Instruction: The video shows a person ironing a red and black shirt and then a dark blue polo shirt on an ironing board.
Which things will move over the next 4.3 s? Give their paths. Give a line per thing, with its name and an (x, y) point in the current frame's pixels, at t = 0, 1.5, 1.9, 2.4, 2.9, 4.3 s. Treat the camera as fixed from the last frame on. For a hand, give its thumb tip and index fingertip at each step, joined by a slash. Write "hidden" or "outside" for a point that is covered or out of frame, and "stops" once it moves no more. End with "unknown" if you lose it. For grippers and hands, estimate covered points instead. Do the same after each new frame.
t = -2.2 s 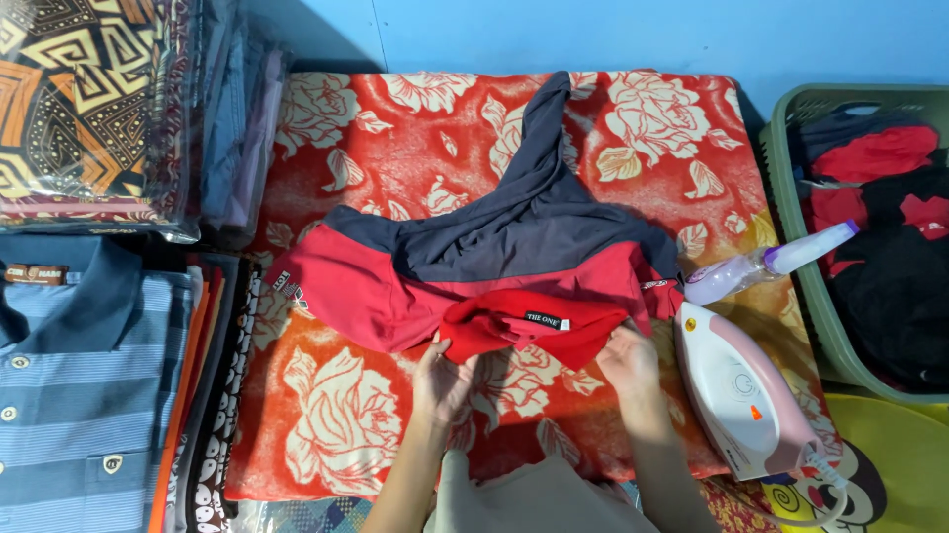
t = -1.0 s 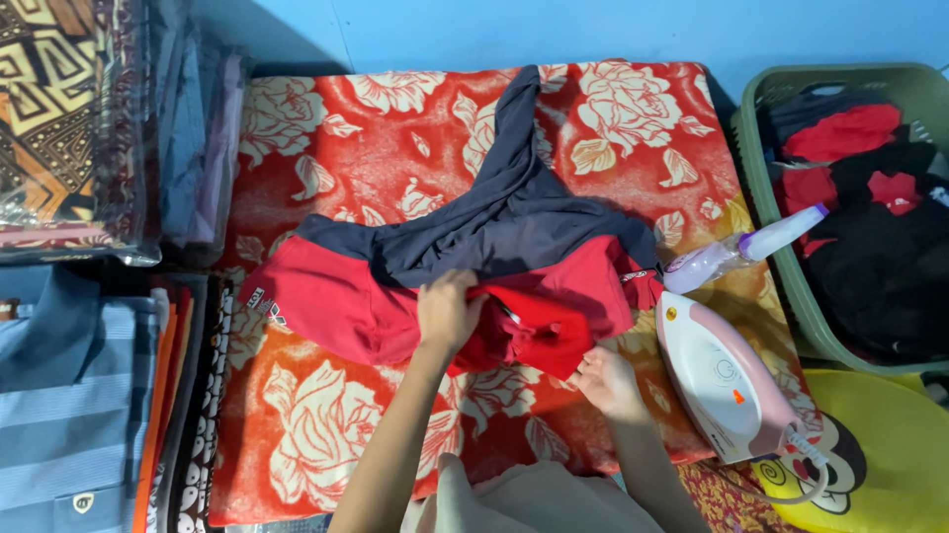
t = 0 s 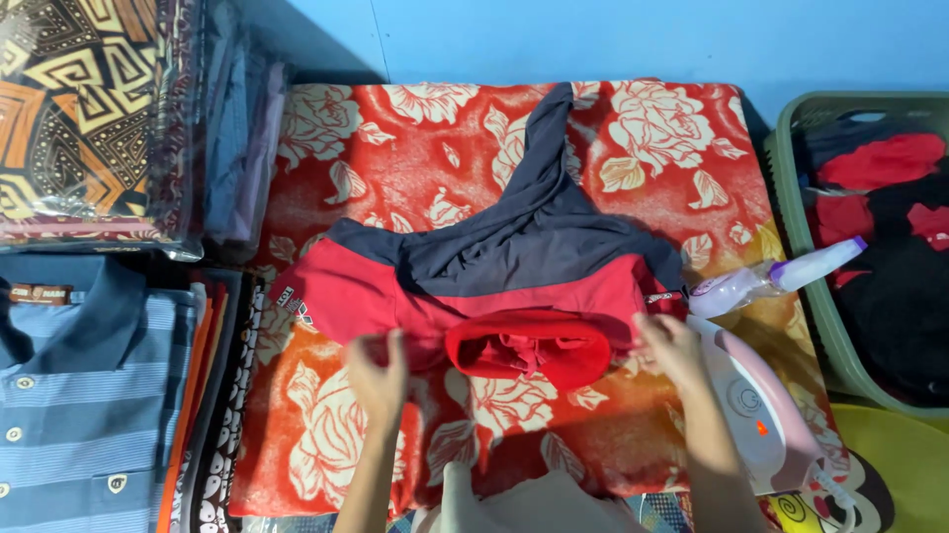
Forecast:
red and navy polo shirt: (497, 269) (462, 276) (514, 243) (509, 249) (503, 249) (507, 237)
left hand: (401, 334)/(383, 340) outside (383, 210)/(340, 180) (369, 336)/(351, 338) (390, 400)/(371, 354) (432, 358)/(430, 361)
right hand: (628, 324)/(636, 326) outside (768, 220)/(791, 208) (781, 365)/(810, 372) (575, 412)/(585, 378) (538, 395)/(555, 341)

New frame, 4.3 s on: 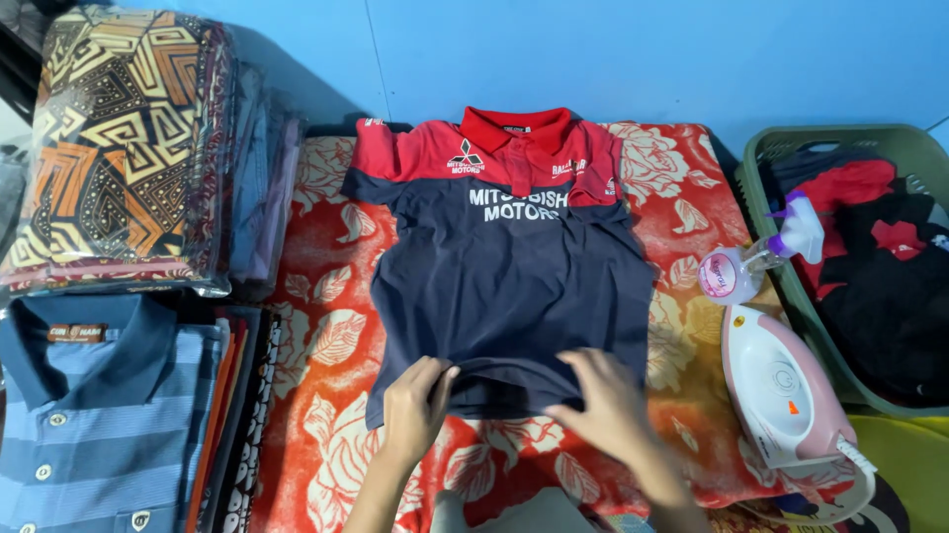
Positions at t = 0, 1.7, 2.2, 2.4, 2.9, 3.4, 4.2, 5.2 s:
red and navy polo shirt: (512, 266) (520, 347) (550, 106) (545, 147) (532, 250) (514, 303) (523, 294) (518, 287)
left hand: (452, 371)/(450, 375) (408, 293)/(401, 277) outside unknown

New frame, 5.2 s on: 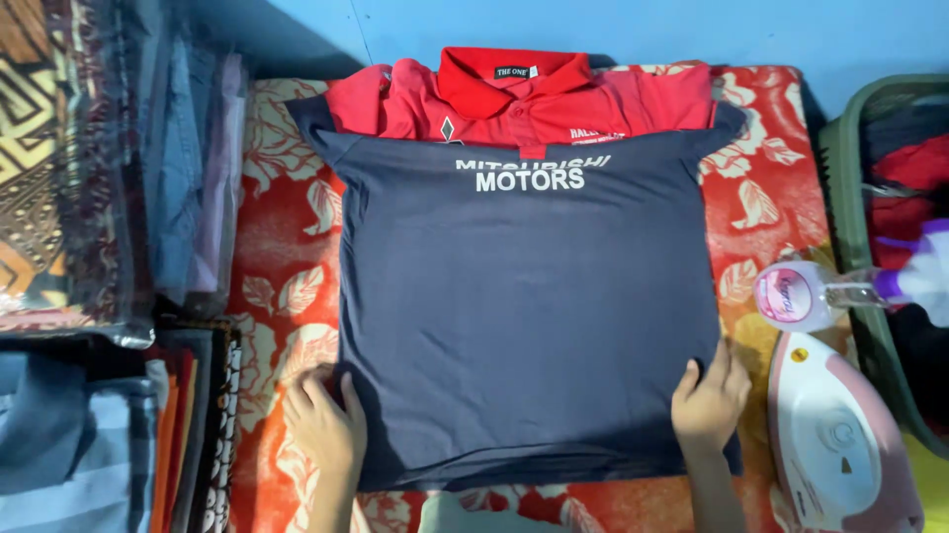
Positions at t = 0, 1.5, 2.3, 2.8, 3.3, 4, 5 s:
clear and purple spray bottle: (853, 289) (853, 289) (853, 289) (853, 289) (853, 289) (877, 309) (486, 489)
left hand: (346, 376)/(322, 372) (324, 418)/(317, 422) (406, 294)/(373, 259) (705, 431)/(715, 371) unknown
right hand: (693, 363)/(722, 345) (339, 186)/(358, 178) (572, 310)/(601, 277) (707, 186)/(713, 191) (700, 245)/(728, 214) (898, 272)/outside (461, 440)/(457, 427)

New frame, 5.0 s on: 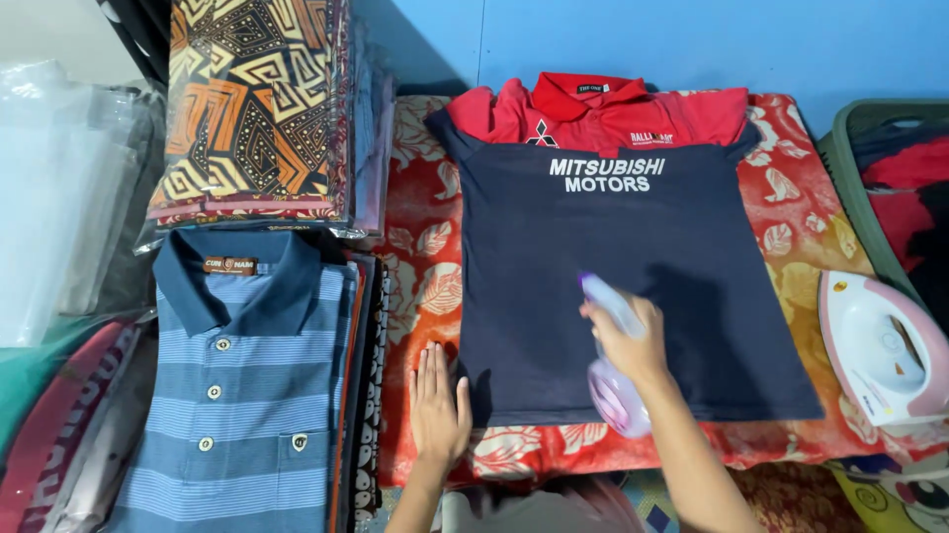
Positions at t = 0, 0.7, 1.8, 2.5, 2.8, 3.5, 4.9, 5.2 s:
clear and purple spray bottle: (615, 352) (761, 491) (771, 454) (705, 387) (782, 362) (863, 353) (860, 200) (860, 200)
pink and white iron: (884, 343) (884, 343) (884, 343) (884, 343) (884, 343) (884, 343) (557, 336) (515, 281)
left hand: (464, 383)/(437, 348) (448, 374)/(430, 341) (449, 369)/(434, 341) (437, 373)/(429, 346) (441, 370)/(431, 346) (454, 365)/(435, 345) (503, 371)/(479, 331) (497, 377)/(476, 338)
right hand: (595, 311)/(589, 307) (764, 469)/(746, 422) (763, 440)/(758, 414) (693, 368)/(684, 347) (796, 315)/(782, 306) (867, 330)/(856, 328) (560, 320)/(586, 320) (515, 259)/(516, 221)

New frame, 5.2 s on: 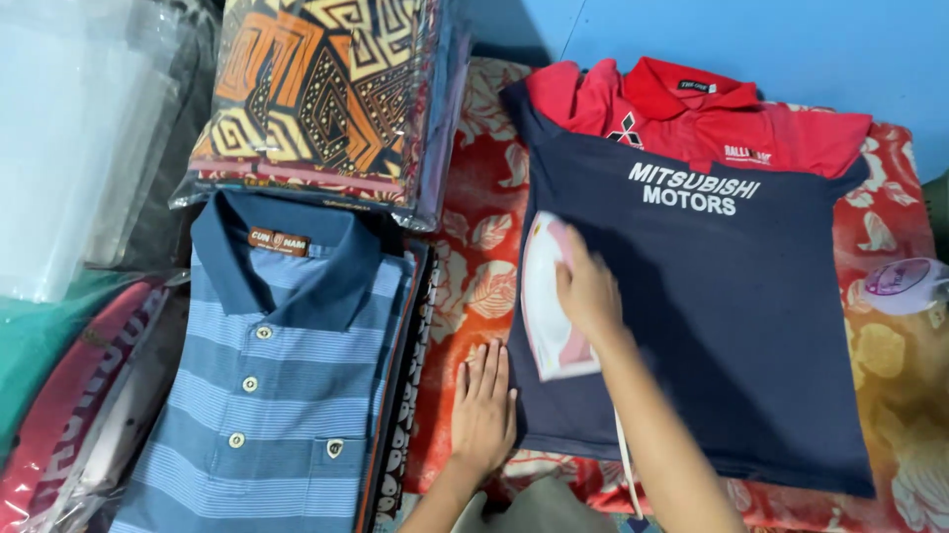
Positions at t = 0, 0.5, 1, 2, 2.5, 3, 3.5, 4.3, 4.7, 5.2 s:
pink and white iron: (559, 299) (560, 278) (566, 274) (558, 335) (553, 350) (569, 324) (729, 345) (690, 395) (652, 413) (792, 433)
left hand: (515, 393)/(501, 348) (511, 393)/(500, 351) (508, 395)/(498, 352) (489, 400)/(501, 358) (486, 398)/(499, 362) (510, 383)/(509, 351) (567, 371)/(554, 325) (532, 363)/(538, 327) (514, 346)/(528, 321) (565, 361)/(552, 319)
right hand: (562, 272)/(571, 231) (567, 252)/(574, 214) (568, 247)/(568, 207) (559, 310)/(571, 260) (555, 323)/(569, 275) (571, 291)/(594, 252) (721, 327)/(708, 290) (651, 378)/(657, 368) (601, 398)/(619, 403) (773, 412)/(786, 422)

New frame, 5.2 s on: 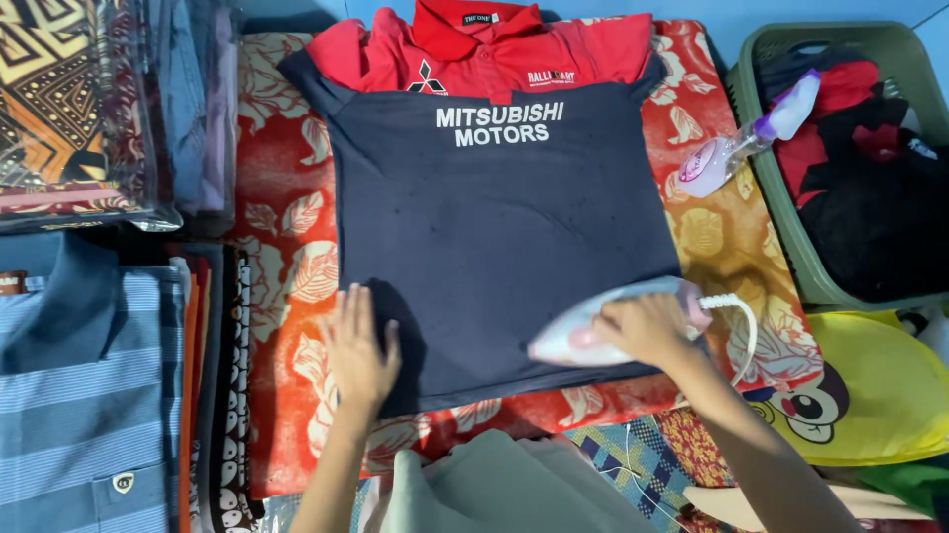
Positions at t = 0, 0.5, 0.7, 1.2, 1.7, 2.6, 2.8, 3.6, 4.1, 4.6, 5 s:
pink and white iron: (620, 326) (610, 332) (599, 337) (557, 340) (549, 298) (646, 285) (646, 266) (625, 174) (632, 267) (595, 226) (561, 227)
left hand: (396, 326)/(369, 290) (426, 336)/(402, 295) (425, 335)/(402, 294) (415, 330)/(386, 295) (396, 336)/(372, 301) (403, 330)/(369, 298) (413, 316)/(372, 287) (446, 294)/(399, 256) stops
right hand: (598, 312)/(615, 318) (583, 321)/(607, 331) (570, 337)/(596, 344) (513, 337)/(540, 325) (518, 292)/(534, 280) (649, 246)/(659, 231) (647, 224)/(657, 209) (630, 123)/(638, 122) (630, 224)/(640, 210) (576, 195)/(581, 192) (534, 213)/(538, 203)

